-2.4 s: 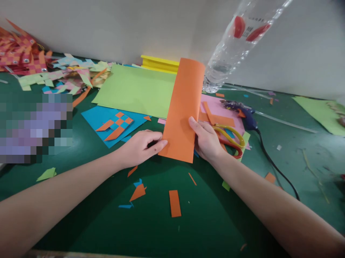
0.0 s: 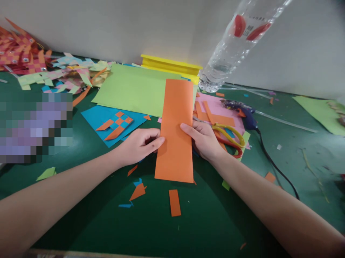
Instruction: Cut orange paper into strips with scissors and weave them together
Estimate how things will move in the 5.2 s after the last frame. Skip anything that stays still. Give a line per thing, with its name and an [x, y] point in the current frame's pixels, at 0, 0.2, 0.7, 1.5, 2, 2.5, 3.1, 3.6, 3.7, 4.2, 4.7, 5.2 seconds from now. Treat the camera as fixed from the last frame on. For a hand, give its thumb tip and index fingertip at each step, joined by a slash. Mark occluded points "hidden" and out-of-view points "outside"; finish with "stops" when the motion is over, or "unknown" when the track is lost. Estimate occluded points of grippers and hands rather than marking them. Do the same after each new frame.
folded orange paper sheet: [176, 130] [178, 131] [175, 134] [177, 141] [177, 141] [175, 141] [175, 146] [174, 146] [174, 149] [172, 154] [172, 159] [172, 158]
right hand: [181, 125]/[174, 128] [177, 129]/[171, 128] [175, 135]/[170, 131] [179, 127]/[170, 127] [183, 123]/[174, 129] [182, 124]/[174, 128] [186, 118]/[186, 134] [187, 119]/[185, 136] [184, 122]/[185, 137] [178, 131]/[172, 133] [179, 128]/[173, 125] [187, 120]/[176, 123]

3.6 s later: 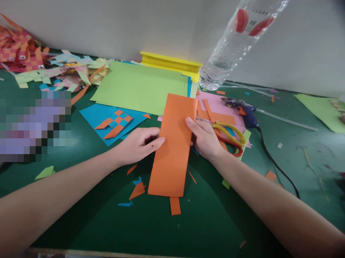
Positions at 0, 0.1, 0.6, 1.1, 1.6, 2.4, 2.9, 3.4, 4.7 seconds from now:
folded orange paper sheet: [174, 145] [174, 148] [172, 152] [172, 158] [172, 157] [171, 156] [171, 155] [170, 159] [170, 152]
right hand: [187, 117]/[186, 134] [185, 120]/[185, 136] [178, 129]/[172, 131] [179, 126]/[173, 124] [187, 118]/[177, 121] [186, 118]/[183, 126] [184, 120]/[181, 117] [189, 114]/[189, 127] [192, 113]/[190, 130]

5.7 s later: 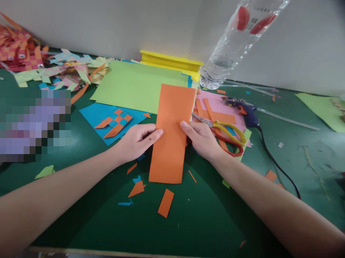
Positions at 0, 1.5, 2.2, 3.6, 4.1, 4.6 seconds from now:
folded orange paper sheet: [172, 134] [157, 95] [143, 76] [144, 149] [138, 148] [137, 146]
left hand: [161, 130]/[146, 141] [154, 123]/[144, 138] [138, 106]/[134, 121] [158, 160]/[171, 144] [155, 156]/[165, 144] [160, 143]/[164, 131]
right hand: [181, 123]/[181, 138] [174, 128]/[174, 140] [174, 128]/[178, 140] [219, 134]/[225, 131] [222, 134]/[225, 124] unknown

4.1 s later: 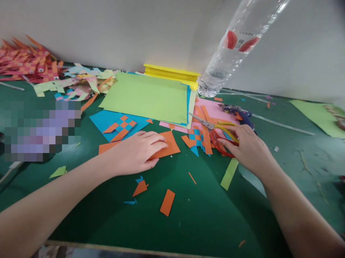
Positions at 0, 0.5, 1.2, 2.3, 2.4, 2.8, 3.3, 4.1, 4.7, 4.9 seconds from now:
red and yellow scissors: [218, 132] [216, 139] [213, 149] [216, 154] [217, 154] [215, 155] [213, 156] [217, 155] [214, 156] [210, 157]
left hand: [157, 158]/[166, 147] [162, 146]/[166, 135] [160, 145]/[167, 138] [160, 145]/[167, 137] [161, 146]/[166, 136] [161, 146]/[167, 137] [163, 150]/[169, 143] [164, 159]/[171, 140] [165, 160]/[171, 140] [166, 156]/[170, 143]

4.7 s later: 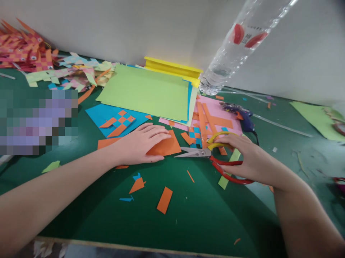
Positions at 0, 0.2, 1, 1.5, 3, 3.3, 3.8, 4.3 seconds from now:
red and yellow scissors: [213, 155] [209, 156] [219, 149] [218, 150] [205, 154] [203, 154] [201, 156] [199, 157]
left hand: [163, 158]/[170, 138] [165, 153]/[169, 141] [162, 157]/[169, 134] [163, 158]/[173, 132] [158, 144]/[172, 146] stops
right hand: [217, 163]/[213, 145] [215, 164]/[208, 145] [224, 157]/[220, 139] [223, 157]/[218, 140] [211, 161]/[206, 144] [210, 162]/[203, 144] [207, 164]/[201, 147] [206, 164]/[200, 148]

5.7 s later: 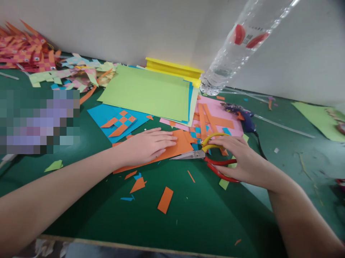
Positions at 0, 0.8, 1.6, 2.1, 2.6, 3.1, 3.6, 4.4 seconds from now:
red and yellow scissors: [208, 156] [206, 157] [201, 159] [200, 159] [199, 160] [196, 162] [193, 162] [190, 164]
right hand: [212, 163]/[208, 146] [213, 164]/[205, 146] [208, 167]/[201, 152] [207, 167]/[200, 152] [207, 167]/[200, 154] [204, 170]/[197, 154] [202, 171]/[194, 154] [197, 172]/[191, 156]

